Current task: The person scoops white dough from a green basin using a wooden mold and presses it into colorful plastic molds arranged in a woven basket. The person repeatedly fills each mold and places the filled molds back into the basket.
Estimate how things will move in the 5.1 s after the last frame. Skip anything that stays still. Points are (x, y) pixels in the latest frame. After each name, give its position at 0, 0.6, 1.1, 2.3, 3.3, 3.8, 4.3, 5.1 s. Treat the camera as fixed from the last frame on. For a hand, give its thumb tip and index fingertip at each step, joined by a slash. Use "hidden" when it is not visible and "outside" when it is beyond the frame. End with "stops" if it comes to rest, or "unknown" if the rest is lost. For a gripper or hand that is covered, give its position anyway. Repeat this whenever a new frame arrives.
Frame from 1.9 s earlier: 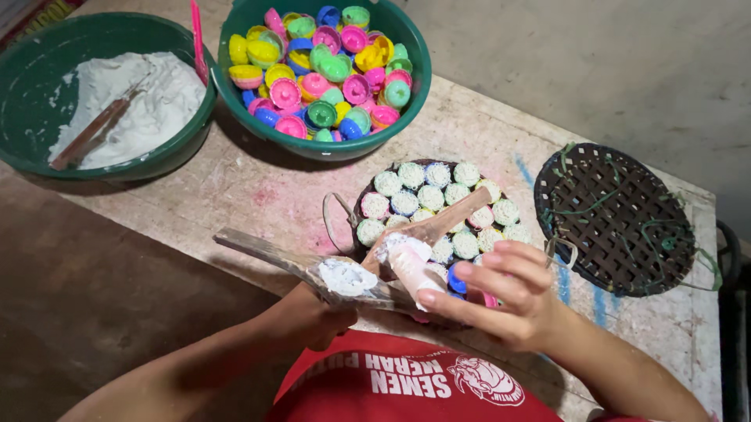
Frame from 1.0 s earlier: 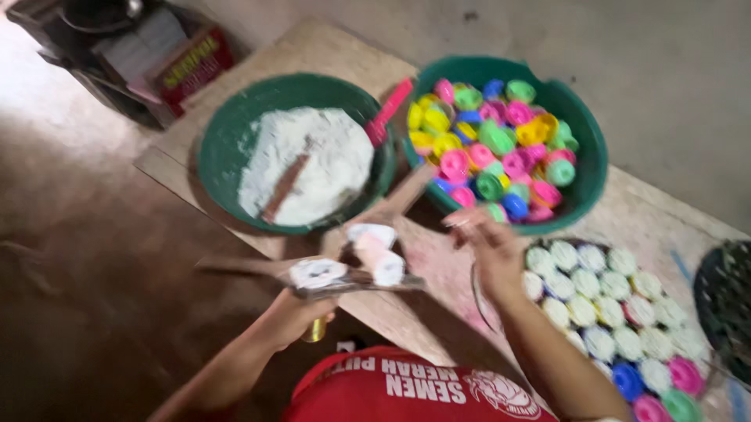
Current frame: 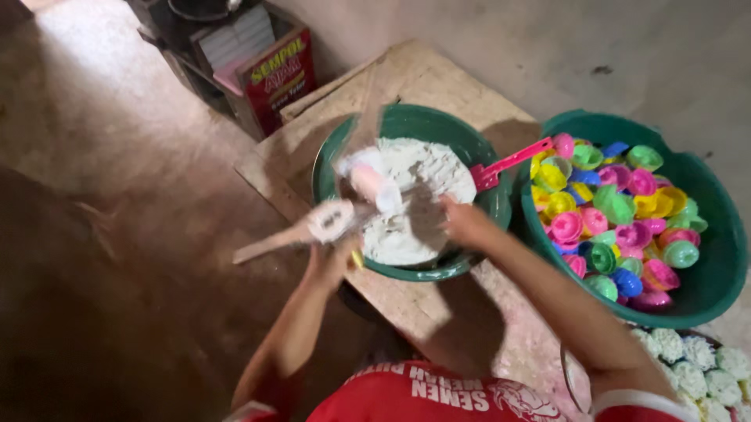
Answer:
wooden dough press with brass nozzle: (343, 202) (330, 201) (325, 177) (365, 185) (391, 226) (401, 217) (403, 205) (347, 163)
wooden spatula: hidden hidden (405, 248) (412, 242) (492, 242) (501, 242) (555, 229) (404, 231)
left hand: (358, 241)/(357, 231) (349, 219)/(330, 198) (344, 198)/(330, 179) (384, 196)/(366, 162) (417, 248)/(415, 204) (414, 240)/(417, 197) (409, 226)/(411, 184) (354, 173)/(347, 143)
right hand: (439, 225)/(439, 202) (404, 212)/(397, 201) (424, 254)/(402, 246) (438, 268)/(429, 236) (437, 257)/(437, 245) (442, 244)/(444, 234) (471, 240)/(466, 228) (431, 254)/(422, 228)

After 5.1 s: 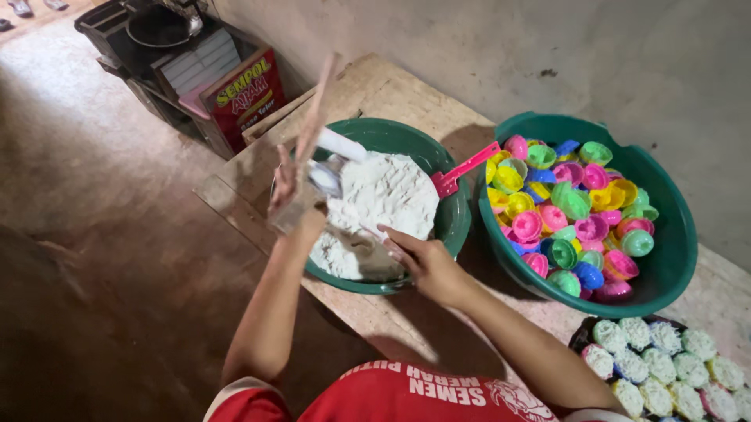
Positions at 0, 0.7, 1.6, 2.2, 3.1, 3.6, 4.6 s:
wooden dough press with brass nozzle: (310, 176) (351, 196) (606, 334) outside outside outside outside
wooden spatula: (378, 239) (398, 212) (410, 196) (410, 196) (410, 196) (410, 196) hidden
left hand: (317, 186)/(307, 156) (328, 176)/(315, 148) (566, 376)/(578, 328) outside outside (696, 394)/(705, 408) outside
right hand: (399, 258)/(388, 233) (422, 238)/(415, 221) (706, 379)/(713, 302) outside outside outside outside

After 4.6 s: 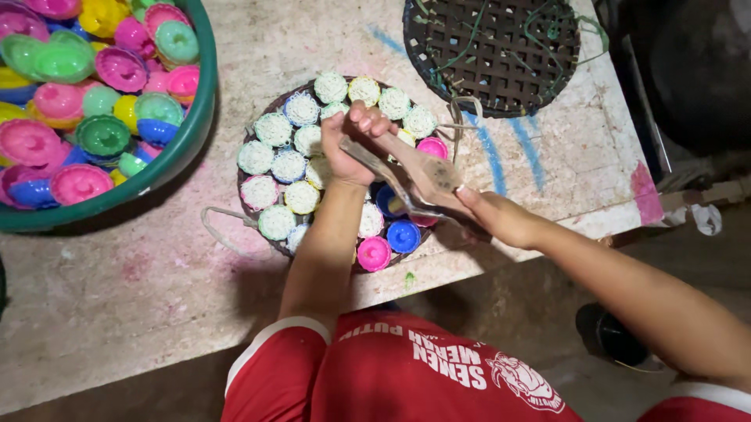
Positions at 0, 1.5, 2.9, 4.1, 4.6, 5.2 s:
wooden dough press with brass nozzle: (422, 182) (417, 162) (425, 199) (425, 178) (462, 155) (500, 166)
left hand: (340, 115)/(354, 123) (346, 93)/(358, 105) (350, 142)/(364, 155) (367, 133)/(380, 140) (390, 210)/(404, 182) (388, 207)/(403, 182)
right hand: (466, 190)/(465, 232) (455, 174)/(466, 205) (459, 200)/(477, 242) (456, 187)/(464, 209) (491, 177)/(485, 203) (525, 199)/(490, 208)

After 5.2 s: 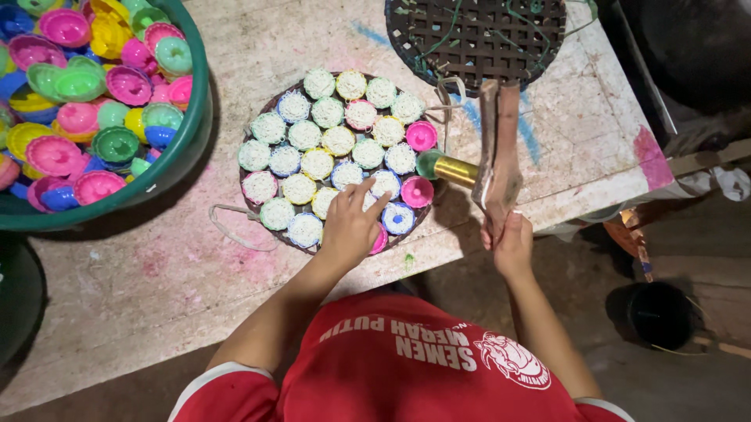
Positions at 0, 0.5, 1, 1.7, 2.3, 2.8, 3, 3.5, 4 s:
wooden dough press with brass nozzle: (495, 173) (505, 170) (510, 178) (508, 175) (506, 177) (478, 178) (336, 306) outside outside
left hand: (375, 224)/(389, 197) (388, 210)/(392, 198) (387, 198)/(389, 199) (390, 196)/(389, 192) (378, 215)/(390, 195) (377, 222)/(382, 188) (341, 318)/(336, 290) outside outside
right hand: (522, 210)/(486, 217) (528, 209)/(489, 206) (528, 210)/(496, 207) (525, 211)/(490, 207) (526, 213)/(492, 206) (478, 218)/(468, 230) (386, 330)/(397, 292) outside outside

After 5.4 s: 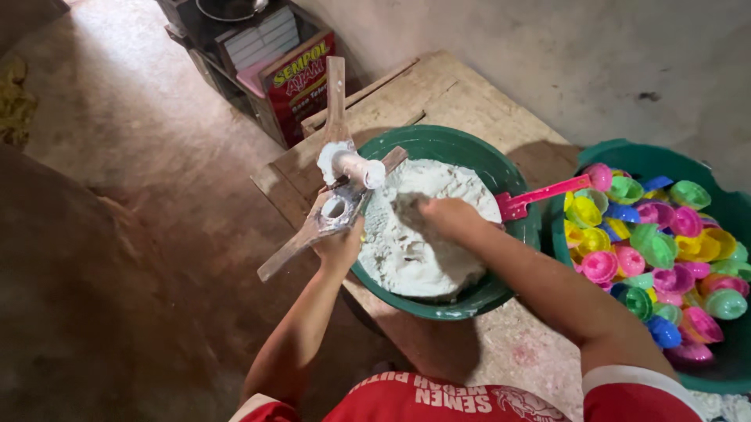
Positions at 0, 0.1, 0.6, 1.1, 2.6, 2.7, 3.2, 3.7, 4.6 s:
wooden dough press with brass nozzle: (340, 193) (341, 191) (372, 191) (423, 226) (399, 221) (397, 219) (381, 196) (388, 182) (527, 291)
wooden spatula: hidden hidden (458, 218) (535, 233) (539, 231) (537, 236) (516, 240) (452, 219) (465, 225)
left hand: (357, 216)/(345, 195) (360, 214)/(347, 194) (382, 197)/(378, 174) (436, 246)/(434, 208) (402, 225)/(392, 182) (405, 223)/(398, 180) (395, 211)/(379, 175) (399, 199)/(383, 160) (482, 325)/(506, 301)
right hand: (424, 223)/(426, 214) (420, 230)/(419, 222) (497, 235)/(473, 227) (465, 256)/(456, 242) (525, 247)/(517, 236) (510, 244)/(506, 241) (490, 247)/(484, 232) (465, 250)/(453, 220) (639, 273)/(626, 195)

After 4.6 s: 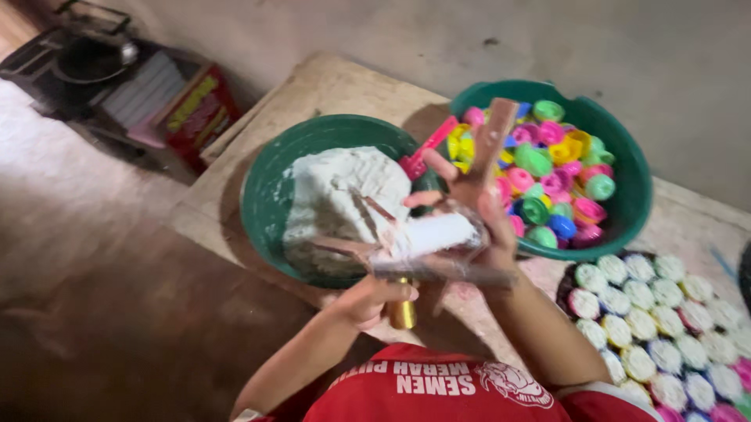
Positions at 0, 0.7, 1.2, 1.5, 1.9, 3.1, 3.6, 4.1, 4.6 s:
wooden dough press with brass nozzle: (428, 249) (634, 340) outside outside outside outside outside outside outside
left hand: (407, 294)/(424, 264) (618, 391)/(649, 330) outside outside outside (739, 369)/(738, 370) outside (732, 286)/outside (738, 283)/(748, 305)
right hand: (491, 202)/(476, 136) (676, 369)/(737, 311) outside outside outside outside outside outside outside

